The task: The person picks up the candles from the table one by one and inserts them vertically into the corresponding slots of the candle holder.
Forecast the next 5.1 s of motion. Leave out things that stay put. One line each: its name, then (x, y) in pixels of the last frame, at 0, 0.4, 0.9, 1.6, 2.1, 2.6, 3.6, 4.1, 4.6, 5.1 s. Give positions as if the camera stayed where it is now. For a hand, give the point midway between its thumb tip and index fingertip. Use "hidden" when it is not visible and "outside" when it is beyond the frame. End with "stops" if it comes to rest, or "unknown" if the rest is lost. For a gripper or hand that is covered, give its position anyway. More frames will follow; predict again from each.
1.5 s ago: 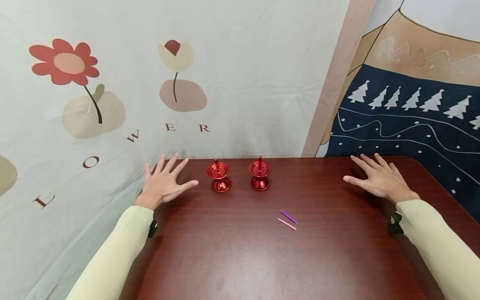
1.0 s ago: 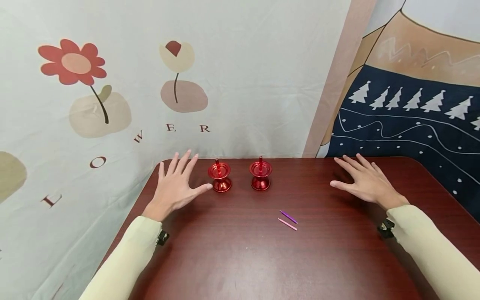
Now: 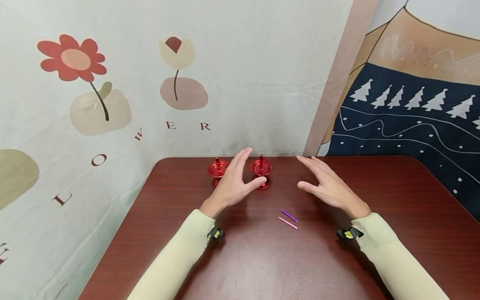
purple candle: (289, 216) (289, 216) (289, 216) (289, 216) (288, 215) (289, 215) (291, 208) (292, 207) (294, 205) (296, 198)
left hand: (253, 163) (254, 159) (255, 163) (251, 166) (252, 167) (252, 167) (252, 166) (252, 167) (253, 169) (258, 172)
right hand: (292, 171) (288, 173) (286, 179) (283, 209) (284, 214) (286, 215) (289, 213) (289, 211) (290, 208) (292, 202)

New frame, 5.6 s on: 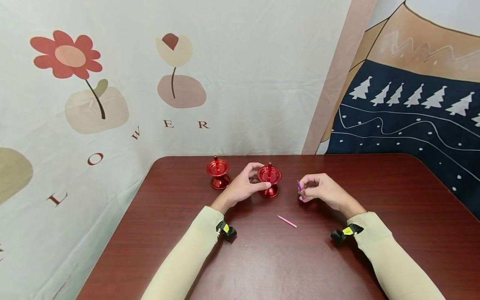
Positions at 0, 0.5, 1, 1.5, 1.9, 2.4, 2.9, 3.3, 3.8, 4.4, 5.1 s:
red metal candle holder: (269, 179) (275, 184) (278, 187) (283, 190) (286, 193) (289, 197) (289, 197) (291, 200) stops
purple candle: (301, 190) (302, 188) (302, 185) (303, 180) (305, 177) (305, 174) (304, 173) (304, 172) (301, 173) (300, 175) (298, 177)
left hand: (261, 176) (266, 180) (269, 183) (274, 187) (277, 189) (283, 191) (284, 193) (286, 195) stops
right hand: (295, 192) (295, 190) (295, 188) (296, 182) (297, 178) (298, 175) (297, 173) (297, 173) (294, 175) stops

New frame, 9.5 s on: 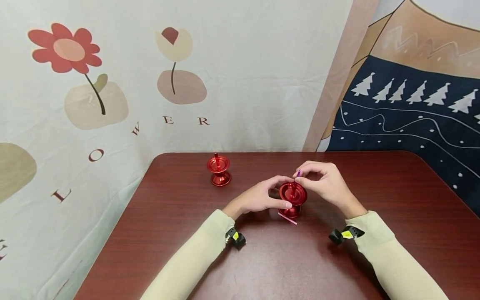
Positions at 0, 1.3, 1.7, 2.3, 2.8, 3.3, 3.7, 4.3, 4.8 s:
red metal candle holder: (293, 198) (293, 198) (293, 197) (300, 193) (310, 189) (320, 185) (326, 185) (332, 184) (333, 183)
purple candle: (298, 174) (297, 175) (297, 175) (306, 170) (318, 166) (329, 163) (336, 162) (342, 162) (342, 161)
left hand: (286, 194) (283, 195) (281, 191) (274, 176) (260, 156) (218, 134) (203, 138) (210, 157) (216, 163)
right hand: (289, 179) (284, 191) (283, 192) (291, 188) (302, 184) (312, 180) (318, 179) (325, 178) (335, 154)

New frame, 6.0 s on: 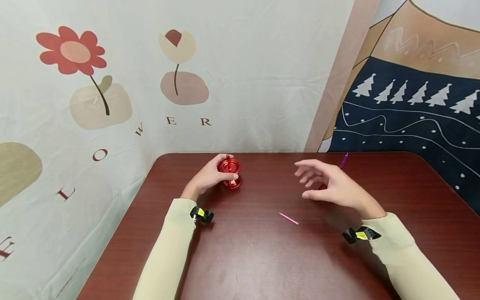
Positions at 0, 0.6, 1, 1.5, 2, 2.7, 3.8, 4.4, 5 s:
red metal candle holder: (229, 172) (241, 176) (249, 179) (255, 182) (259, 185) (263, 187) (276, 192) (282, 193) (283, 194)
pink candle: (289, 218) (289, 218) (289, 218) (287, 216) (291, 213) (292, 191) (295, 180) (297, 173) (293, 172)
left hand: (229, 167) (240, 171) (249, 175) (256, 178) (260, 181) (264, 183) (277, 188) (281, 190) (283, 191)
right hand: (293, 180) (280, 213) (280, 217) (283, 214) (289, 215) (288, 197) (287, 184) (289, 175) (286, 174)

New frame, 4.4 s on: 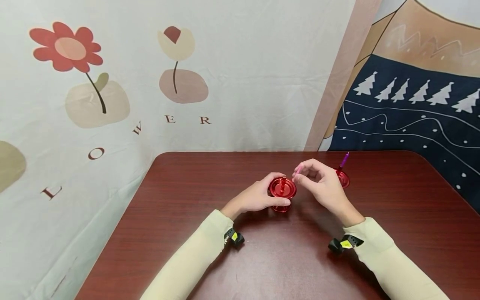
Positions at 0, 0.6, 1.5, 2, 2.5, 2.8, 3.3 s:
pink candle: (297, 172) (293, 172) (287, 173) stops
right hand: (289, 175) (286, 173) (280, 174) (280, 175) (279, 179) (280, 182) (282, 182)

